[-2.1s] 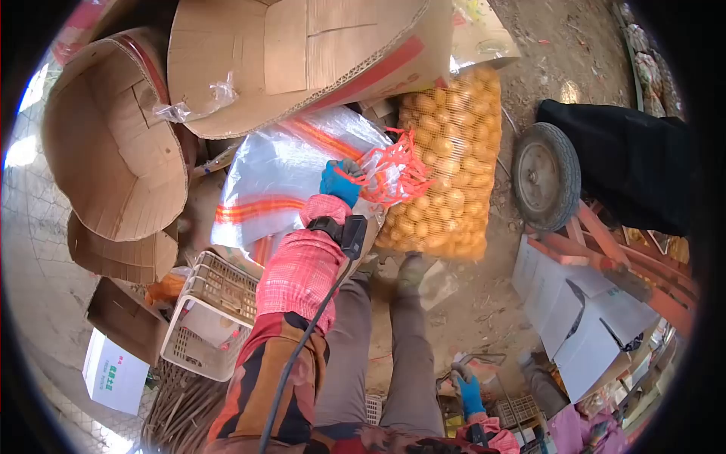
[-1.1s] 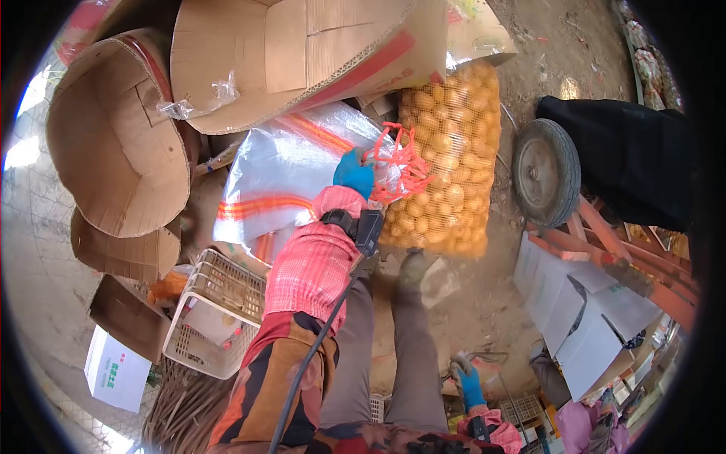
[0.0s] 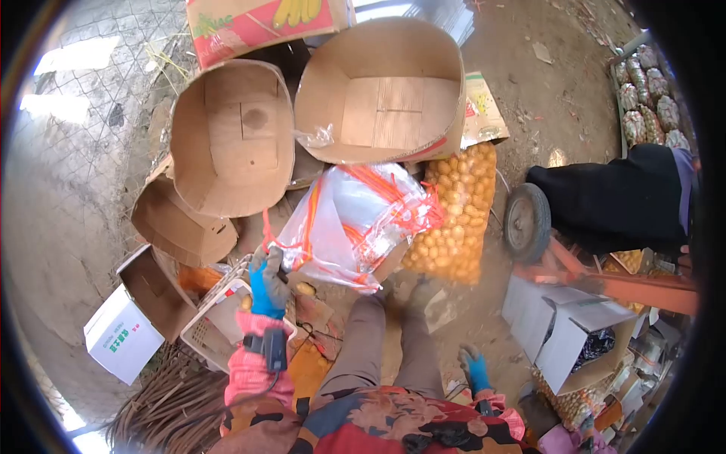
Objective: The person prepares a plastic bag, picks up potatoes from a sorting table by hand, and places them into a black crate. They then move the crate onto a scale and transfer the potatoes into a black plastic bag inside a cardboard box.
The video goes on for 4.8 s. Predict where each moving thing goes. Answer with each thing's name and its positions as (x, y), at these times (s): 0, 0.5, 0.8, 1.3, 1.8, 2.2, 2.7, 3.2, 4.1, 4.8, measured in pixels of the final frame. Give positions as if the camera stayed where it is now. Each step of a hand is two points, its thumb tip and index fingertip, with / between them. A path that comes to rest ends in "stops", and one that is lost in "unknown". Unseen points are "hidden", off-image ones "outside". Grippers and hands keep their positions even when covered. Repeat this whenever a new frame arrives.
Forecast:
clear plastic bag with orange stripes: (335, 233) (324, 281) (200, 372) outside outside outside outside outside outside outside
left hand: (274, 249)/(278, 245) (349, 319)/(357, 304) (155, 358)/(142, 332) outside outside outside outside unknown
right hand: (462, 351)/(462, 344) (400, 379)/(424, 325) (394, 398)/(418, 348) outside/(497, 436) outside outside outside outside outside outside

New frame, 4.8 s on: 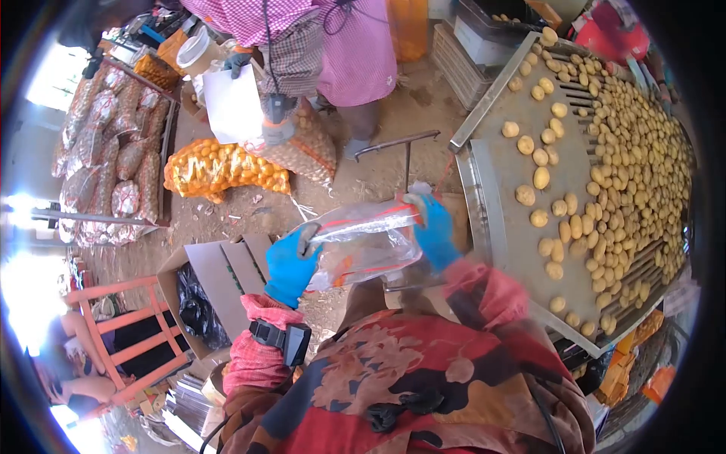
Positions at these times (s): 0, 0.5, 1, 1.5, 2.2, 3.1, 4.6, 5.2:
clear plastic bag with orange stripes: (363, 242) (371, 233) (369, 225) (401, 194) (398, 181) (398, 183) (403, 194) (405, 204)
left hand: (320, 244)/(316, 229) (330, 208)/(331, 200) (332, 193)/(333, 190) (375, 184)/(373, 179) (368, 171)/(367, 164) (364, 168)/(366, 171) (361, 243)/(370, 230) (394, 289)/(401, 265)
right hand: (411, 219)/(408, 198) (416, 222)/(414, 214) (416, 207)/(414, 201) (449, 166)/(447, 162) (432, 150)/(430, 142) (432, 152)/(429, 142) (435, 237)/(441, 227) (441, 252)/(440, 237)

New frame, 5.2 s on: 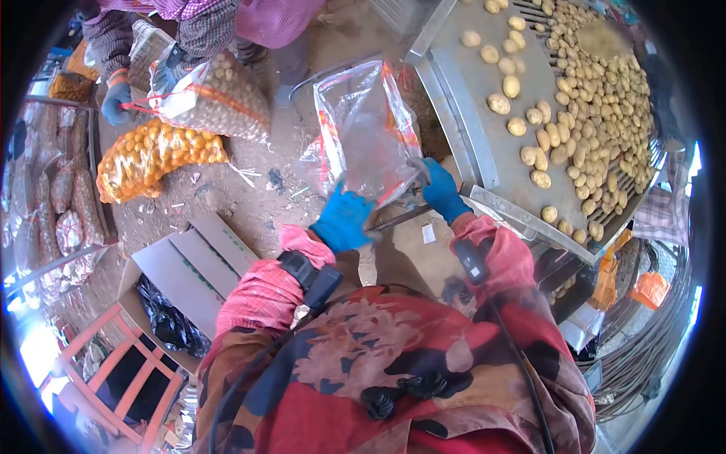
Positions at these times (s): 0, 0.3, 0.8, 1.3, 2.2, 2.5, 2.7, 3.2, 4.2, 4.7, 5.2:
clear plastic bag with orange stripes: (363, 134) (369, 133) (361, 136) (398, 134) (385, 130) (383, 130) (378, 130) (378, 131) (388, 137) (404, 136) (401, 129)
metal bag-holder stand: (363, 148) (365, 142) (354, 143) (388, 145) (389, 146) (387, 145) (382, 143) (379, 144) (383, 141) (401, 143) (408, 135)
left hand: (374, 233)/(374, 204) (367, 220)/(376, 195) (349, 228)/(355, 191) (395, 227)/(399, 188) (390, 220)/(387, 178) (387, 220)/(389, 180) (385, 220)/(382, 179) (377, 222)/(373, 184) (366, 218)/(367, 201) (384, 217)/(388, 186) (425, 224)/(429, 187)
right hand: (415, 180)/(410, 164) (415, 184)/(410, 169) (411, 190)/(405, 179) (439, 205)/(440, 194) (476, 248)/(476, 236) (442, 187)/(444, 174) (452, 187)/(454, 173) (445, 188)/(440, 172) (430, 190)/(438, 181) (441, 184)/(441, 180) (457, 259)/(456, 243)

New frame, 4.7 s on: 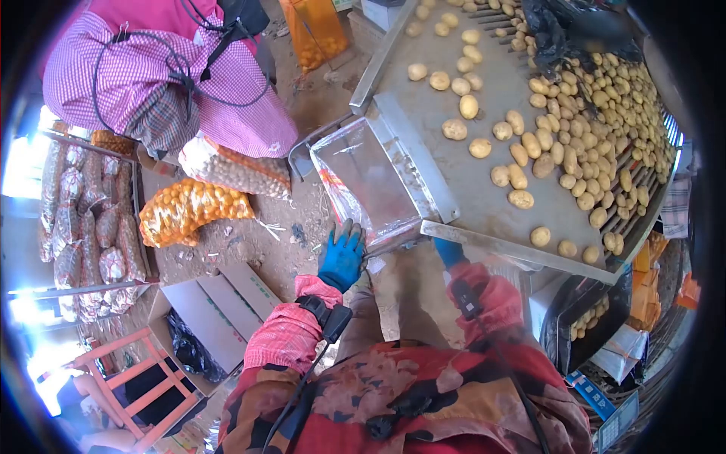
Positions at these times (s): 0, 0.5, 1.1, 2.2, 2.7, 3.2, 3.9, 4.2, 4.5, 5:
handful of about four potatoes: hidden hidden hidden (498, 208) (496, 209) (506, 187) (474, 199) (474, 198) (476, 200) (475, 205)
left hand: (362, 262)/(362, 232) (389, 265)/(384, 229) (472, 242)/(463, 222) (477, 227)/(474, 214) (510, 185)/(518, 190) (506, 147)/(530, 166) (464, 158)/(497, 178) (467, 157)/(498, 177) (470, 159)/(504, 181) (484, 171)/(507, 175)
right hand: (426, 224)/(429, 221) (441, 299)/(442, 283) (568, 270)/(585, 253) (562, 214)/(581, 182) (532, 146)/(533, 124) (532, 188)/(533, 148) (541, 138)/(548, 112) (581, 221)/(595, 195) (558, 230)/(570, 203) (532, 185)/(534, 161)

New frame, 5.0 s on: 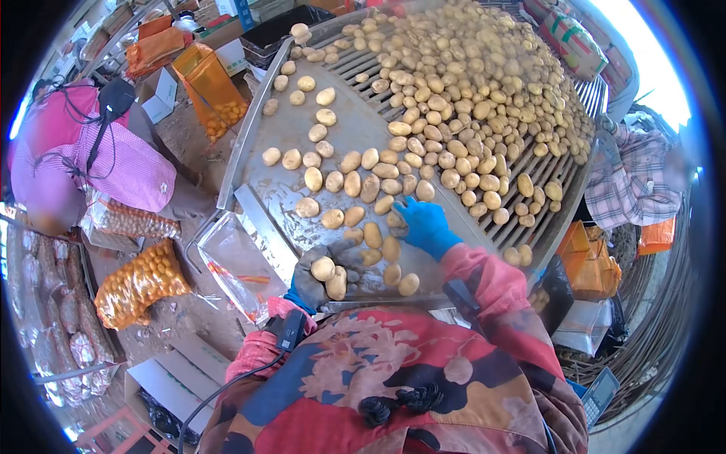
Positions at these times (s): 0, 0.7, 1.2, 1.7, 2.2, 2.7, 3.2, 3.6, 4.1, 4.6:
handful of about four potatoes: (329, 276) (322, 264) (328, 270) (331, 269) (334, 268) (338, 265) (351, 260) (492, 301) (539, 325) (549, 329)
handful of three potatoes: hidden hidden hidden hidden (399, 137) (395, 144) (443, 214) (531, 324) (556, 353) (541, 360)
left hand: (322, 249)/(353, 242) (308, 243)/(335, 233) (295, 244)/(337, 238) (307, 241)/(336, 238) (314, 237)/(344, 234) (312, 231)/(357, 233) (332, 227)/(370, 228) (537, 286)/(536, 292) (561, 309)/(557, 317) (506, 308)/(534, 290)
right hand: (397, 234)/(397, 209) (365, 215)/(376, 200) (418, 201)/(421, 171) (377, 170)/(378, 147) (342, 204)/(333, 176) (388, 145)/(386, 131) (445, 213)/(431, 199) (540, 314)/(527, 307) (564, 347)/(556, 342) (549, 353)/(540, 349)

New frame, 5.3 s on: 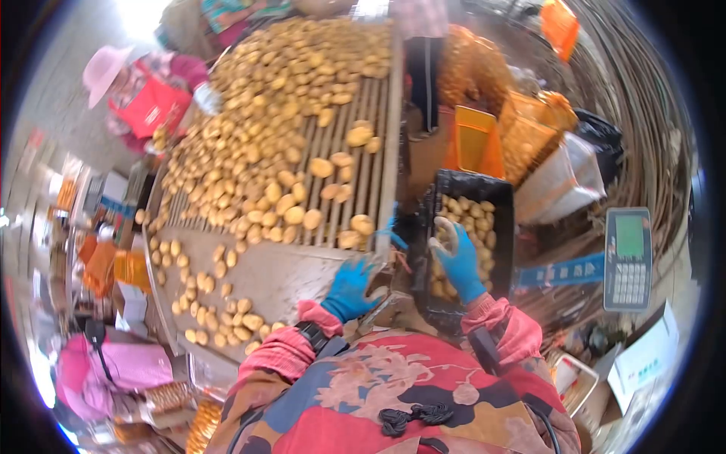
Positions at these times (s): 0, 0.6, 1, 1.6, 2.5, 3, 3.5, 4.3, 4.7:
large oval yellow potato: hidden hidden hidden (244, 289) (251, 272) (255, 284) (248, 291) (370, 290) (459, 276)
long yellow potato: hidden (320, 168) (320, 168) (320, 168) (277, 253) (303, 264) (334, 274) (428, 270) (457, 283)
large plump yellow potato: hidden (354, 137) (354, 137) (354, 137) (342, 153) (278, 288) (306, 309) (428, 310) (471, 319)
left hand: (382, 291)/(380, 261) (275, 328)/(261, 307) (254, 312)/(241, 295) (232, 276)/(244, 265) (241, 248)/(257, 243) (243, 257)/(264, 253) (226, 283)/(253, 274) (357, 274)/(375, 267) (450, 292)/(458, 259)
right hand: (431, 244)/(438, 221) (295, 223)/(295, 195) (277, 243)/(268, 222) (266, 235)/(250, 213) (347, 162)/(341, 142) (273, 266)/(270, 258) (306, 282)/(300, 281) (439, 276)/(416, 275) (482, 279)/(452, 286)

